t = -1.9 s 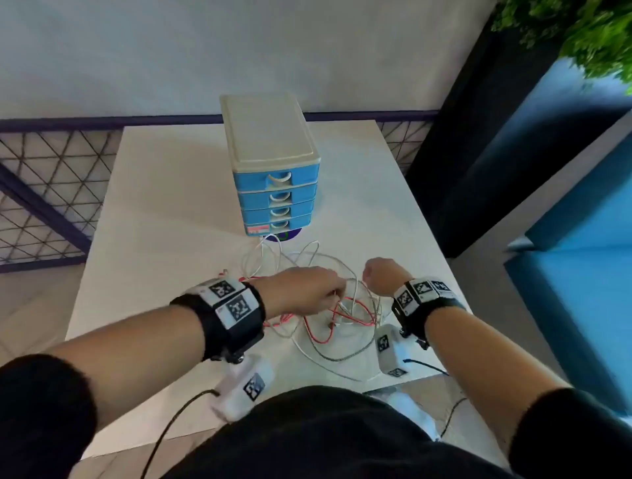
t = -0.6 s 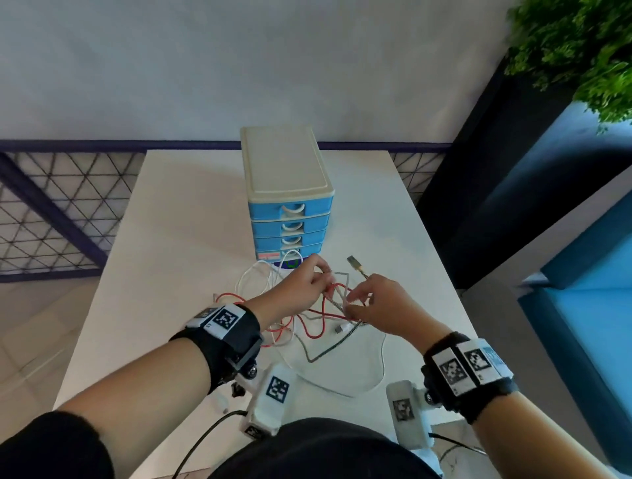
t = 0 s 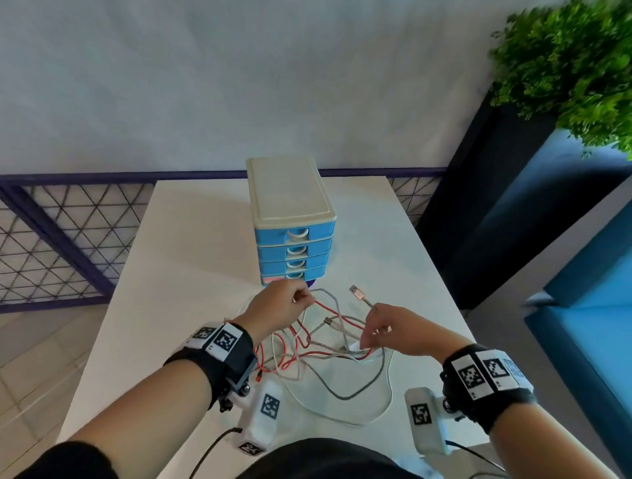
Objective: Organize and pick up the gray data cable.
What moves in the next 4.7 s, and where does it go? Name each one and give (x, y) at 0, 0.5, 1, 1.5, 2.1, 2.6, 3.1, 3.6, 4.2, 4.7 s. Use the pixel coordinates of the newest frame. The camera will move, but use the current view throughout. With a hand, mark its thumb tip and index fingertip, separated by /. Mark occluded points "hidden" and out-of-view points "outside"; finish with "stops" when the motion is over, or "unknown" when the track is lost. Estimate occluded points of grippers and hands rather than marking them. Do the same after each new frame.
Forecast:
gray braided data cable: (355, 393) (353, 370) (356, 364) (358, 349) (355, 344) (340, 308) (328, 320) (289, 245) (232, 299) (257, 303)
white data cable: (321, 296) (330, 305) (341, 287) (342, 272) (354, 284) (350, 284) (291, 314) (292, 264) (265, 283) (276, 314)
red data cable: (301, 341) (319, 334) (294, 330) (275, 351) stops
left hand: (315, 299)/(311, 303) (349, 315)/(338, 297) (330, 301)/(332, 300) (339, 274)/(346, 285) (342, 291)/(351, 291) (326, 292)/(338, 296) (307, 209)/(324, 217) (245, 96)/(263, 123) (208, 117)/(227, 141) (244, 157)/(257, 180)
right hand: (363, 344)/(361, 346) (344, 288)/(339, 301) (350, 281)/(353, 297) (364, 276)/(349, 277) (358, 275)/(345, 285) (330, 223)/(315, 230) (294, 228)/(294, 231) (292, 288)/(304, 307) (319, 322)/(314, 286) (361, 334)/(364, 332)

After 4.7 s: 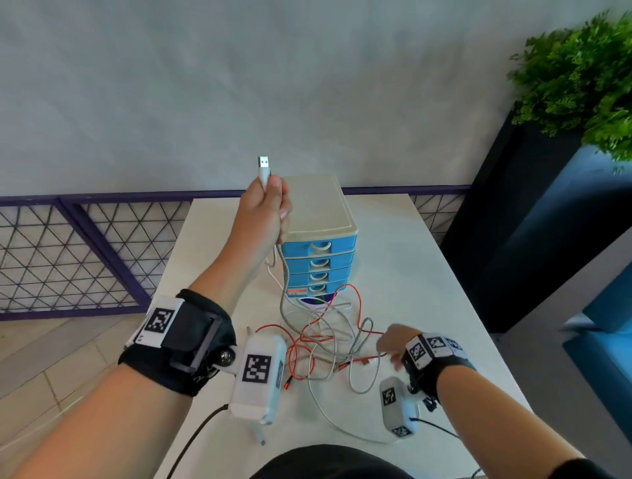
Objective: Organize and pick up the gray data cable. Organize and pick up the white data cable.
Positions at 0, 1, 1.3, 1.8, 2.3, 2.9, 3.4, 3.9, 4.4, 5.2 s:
gray braided data cable: (284, 301) (307, 304) (320, 310) (317, 310) (341, 279) (369, 282) (364, 323) (369, 351) (356, 356) (356, 354)
white data cable: (301, 306) (331, 294) (325, 296) (324, 298) (335, 282) (353, 286) (348, 307) (351, 322) (333, 319) (336, 323)
red data cable: (306, 341) (306, 341) (306, 341) (306, 341) (306, 341) (304, 328) (307, 323) (315, 295) (291, 285) (312, 315)
left hand: (275, 175)/(286, 195) (293, 201)/(309, 216) (301, 200)/(327, 205) (317, 208)/(336, 240) (329, 297)/(318, 311) (317, 342)/(309, 317) (285, 323)/(287, 331) (305, 312)/(294, 318) (319, 262)/(326, 260) (321, 316)/(311, 304)
right hand: (382, 347)/(385, 344) (354, 222)/(338, 222) (318, 230)/(314, 239) (321, 219)/(320, 240) (373, 200)/(367, 214) (413, 183)/(401, 200) (384, 215)/(374, 235) (365, 243)/(371, 264) (322, 269)/(335, 284) (329, 259)/(329, 279)

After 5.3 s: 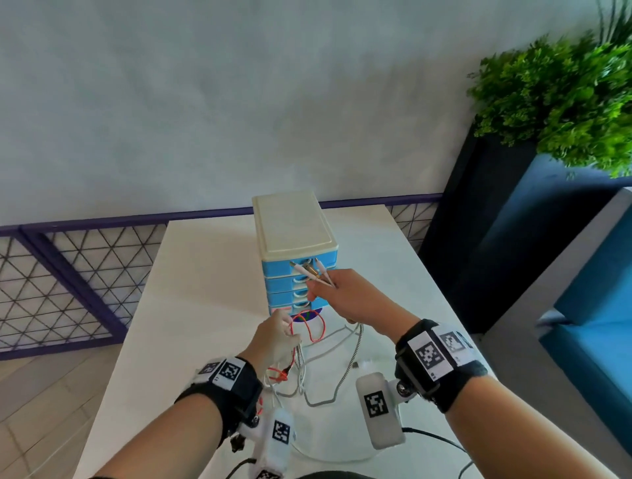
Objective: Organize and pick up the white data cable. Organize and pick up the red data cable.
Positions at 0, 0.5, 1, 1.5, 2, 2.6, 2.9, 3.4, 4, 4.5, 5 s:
gray braided data cable: (346, 373) (348, 385) (333, 363) (308, 359) (319, 359) (327, 300) (335, 305) (347, 294) (324, 319) (320, 322) (299, 326)
white data cable: (324, 343) (316, 352) (302, 345) (285, 344) (301, 341) (335, 304) (343, 306) (337, 293) (322, 314) (330, 315) (291, 343)
red data cable: (298, 334) (289, 339) (282, 343) (303, 347) (302, 365) (294, 368) (303, 355) (321, 333) (318, 346) (320, 352) (309, 360)
left hand: (302, 336)/(292, 323) (311, 280)/(316, 288) (281, 299)/(282, 299) (313, 253)/(302, 217) (303, 241)/(315, 233) (319, 321)/(321, 327) (312, 332)/(308, 336) (306, 346)/(302, 311) (330, 249)/(341, 257) (337, 258)/(353, 264) (311, 262)/(318, 274)
right hand: (311, 279)/(312, 299) (315, 280)/(322, 300) (330, 255)/(328, 270) (313, 250)/(315, 270) (308, 249)/(301, 269) (327, 204)/(332, 228) (336, 211)/(340, 234) (368, 201)/(374, 224) (320, 227)/(313, 244) (318, 230)/(310, 242) (358, 324)/(348, 329)

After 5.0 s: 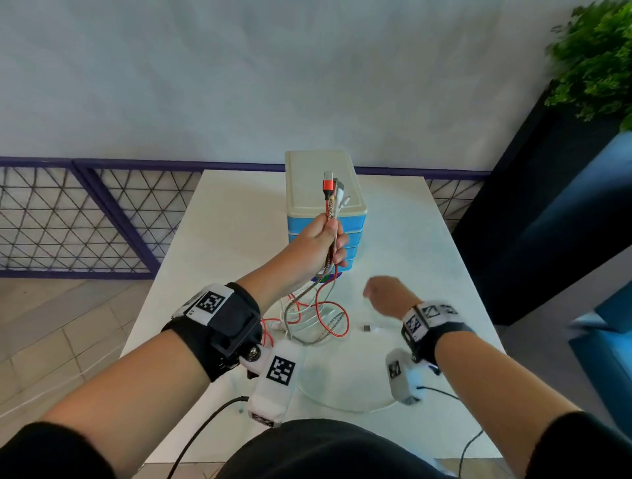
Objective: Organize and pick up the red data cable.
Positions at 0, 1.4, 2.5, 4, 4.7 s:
gray braided data cable: (316, 281) (316, 286) (351, 251) (346, 261) (309, 245)
white data cable: (306, 296) (302, 303) (349, 253) (338, 257) (305, 245)
red data cable: (321, 308) (317, 313) (302, 289) (283, 299) (286, 279)
long white data cable: (354, 411) (337, 358) (338, 246) (331, 257) (298, 251)
left hand: (337, 220)/(342, 233) (342, 219)/(351, 220) (331, 226)/(324, 230) (343, 257)/(327, 260) (308, 237)/(301, 270)
right hand: (376, 292)/(365, 296) (323, 202)/(314, 218) (356, 185)/(348, 207) (323, 233)/(330, 271) (332, 232)/(341, 249)

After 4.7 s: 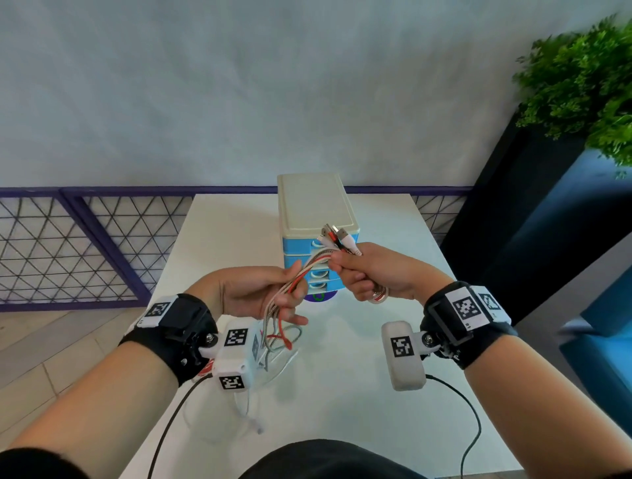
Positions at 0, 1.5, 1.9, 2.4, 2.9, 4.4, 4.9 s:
gray braided data cable: (308, 267) (345, 261) (349, 279) (352, 276) (340, 262) (357, 279) (364, 294)
white data cable: (304, 267) (341, 258) (345, 281) (347, 276) (335, 266) (355, 285) (368, 301)
red data cable: (286, 301) (315, 313) (325, 309) (328, 293) (320, 279) (354, 272) (353, 284)
long white data cable: (298, 274) (343, 267) (343, 284) (344, 281) (332, 271) (361, 289) (372, 307)
left hand: (307, 260)/(301, 292) (356, 280)/(357, 302) (359, 293)/(341, 309) (306, 315)/(321, 317) (276, 319)/(286, 323) (330, 252)/(330, 260) (341, 267)/(309, 238)
right hand: (329, 253)/(339, 269) (349, 202)/(348, 224) (363, 206)/(360, 228) (388, 188)/(383, 212) (385, 153)/(382, 180) (336, 227)/(326, 248) (322, 251)/(338, 275)

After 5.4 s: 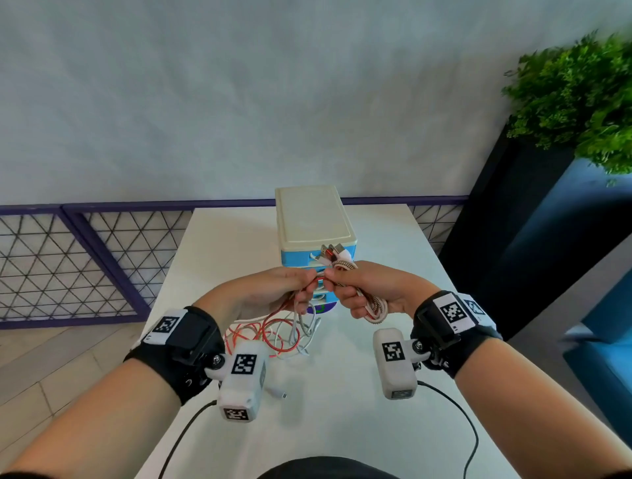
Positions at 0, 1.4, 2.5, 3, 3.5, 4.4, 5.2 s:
gray braided data cable: (367, 301) (348, 251) (354, 281) (362, 277) (366, 274) (370, 274) (347, 283)
white data cable: (371, 308) (350, 241) (349, 285) (357, 285) (358, 286) (366, 275) (344, 285)
red data cable: (331, 281) (349, 264) (354, 283) (361, 283) (359, 282) (366, 282) (352, 286)
long white data cable: (375, 315) (351, 241) (346, 290) (353, 292) (354, 294) (364, 280) (358, 292)
left hand: (318, 269)/(313, 289) (357, 267)/(345, 271) (324, 333)/(313, 347) (296, 347)/(297, 311) (283, 330)/(292, 315) (344, 296)/(337, 323) (331, 270)/(317, 255)
right hand: (324, 270)/(330, 287) (334, 223)/(335, 246) (365, 182)/(366, 212) (379, 168)/(382, 202) (369, 179)/(376, 213) (390, 191)/(383, 216) (320, 240)/(302, 269)

